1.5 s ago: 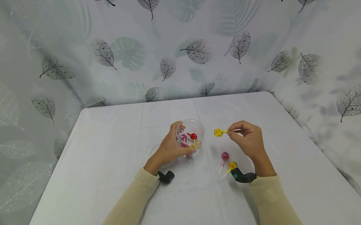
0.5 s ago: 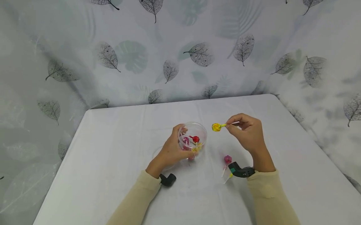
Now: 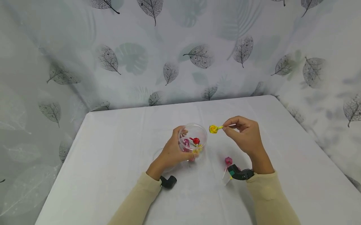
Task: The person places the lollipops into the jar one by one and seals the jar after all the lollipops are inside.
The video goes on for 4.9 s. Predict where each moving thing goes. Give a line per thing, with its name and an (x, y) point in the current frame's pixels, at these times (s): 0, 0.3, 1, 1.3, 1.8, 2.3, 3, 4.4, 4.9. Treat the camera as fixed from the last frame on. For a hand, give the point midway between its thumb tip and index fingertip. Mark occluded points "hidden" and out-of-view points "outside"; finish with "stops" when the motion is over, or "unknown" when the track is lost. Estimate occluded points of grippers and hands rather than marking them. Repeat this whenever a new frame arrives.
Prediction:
yellow lollipop: (214, 129) (212, 130) (202, 136) (196, 145) stops
pink lollipop: (228, 161) (228, 161) (228, 161) (228, 161) (228, 161) (228, 161) (229, 161) (230, 154) (230, 152)
right hand: (227, 128) (225, 128) (212, 133) (211, 129) (223, 124) (235, 139) (233, 159) (234, 155) (235, 153)

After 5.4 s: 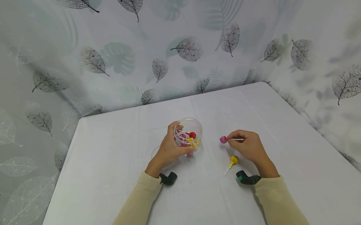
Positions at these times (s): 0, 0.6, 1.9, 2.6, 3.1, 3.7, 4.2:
pink lollipop: (224, 139) (224, 138) (222, 135) (218, 129) (211, 126) (202, 127) (197, 131)
right hand: (230, 140) (230, 139) (229, 135) (225, 129) (218, 126) (208, 125) (202, 128)

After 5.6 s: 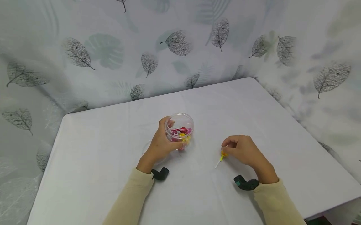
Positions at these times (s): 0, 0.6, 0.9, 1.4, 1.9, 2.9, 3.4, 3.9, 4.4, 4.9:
yellow lollipop: (224, 154) (223, 150) (220, 149) (221, 144) (216, 135) (203, 125) (195, 122) (189, 121) (187, 125) (186, 136)
right hand: (224, 149) (224, 151) (226, 149) (227, 144) (223, 135) (210, 124) (202, 122) (195, 119) (192, 123) (190, 123)

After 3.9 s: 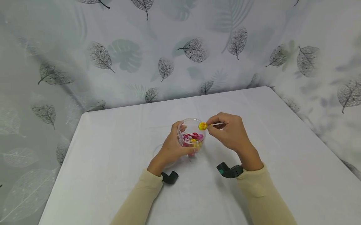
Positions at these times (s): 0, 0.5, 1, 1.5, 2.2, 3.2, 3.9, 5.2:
yellow lollipop: (203, 126) (200, 130) (198, 141) hidden hidden hidden hidden hidden
clear round plastic lid: (160, 153) (160, 153) (160, 153) (160, 153) (172, 155) (164, 158) (160, 157) (166, 141)
left hand: (192, 135) (191, 135) (191, 136) (182, 134) (174, 153) (165, 152) (159, 153) (161, 140)
right hand: (210, 125) (206, 129) (204, 128) (205, 124) (202, 126) (198, 131) (198, 131) unknown

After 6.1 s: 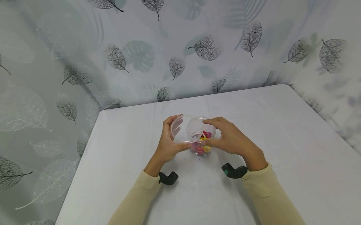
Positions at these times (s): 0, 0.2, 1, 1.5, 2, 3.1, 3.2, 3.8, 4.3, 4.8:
clear round plastic lid: (187, 129) (190, 129) (198, 127) stops
left hand: (187, 129) (189, 129) (198, 128) stops

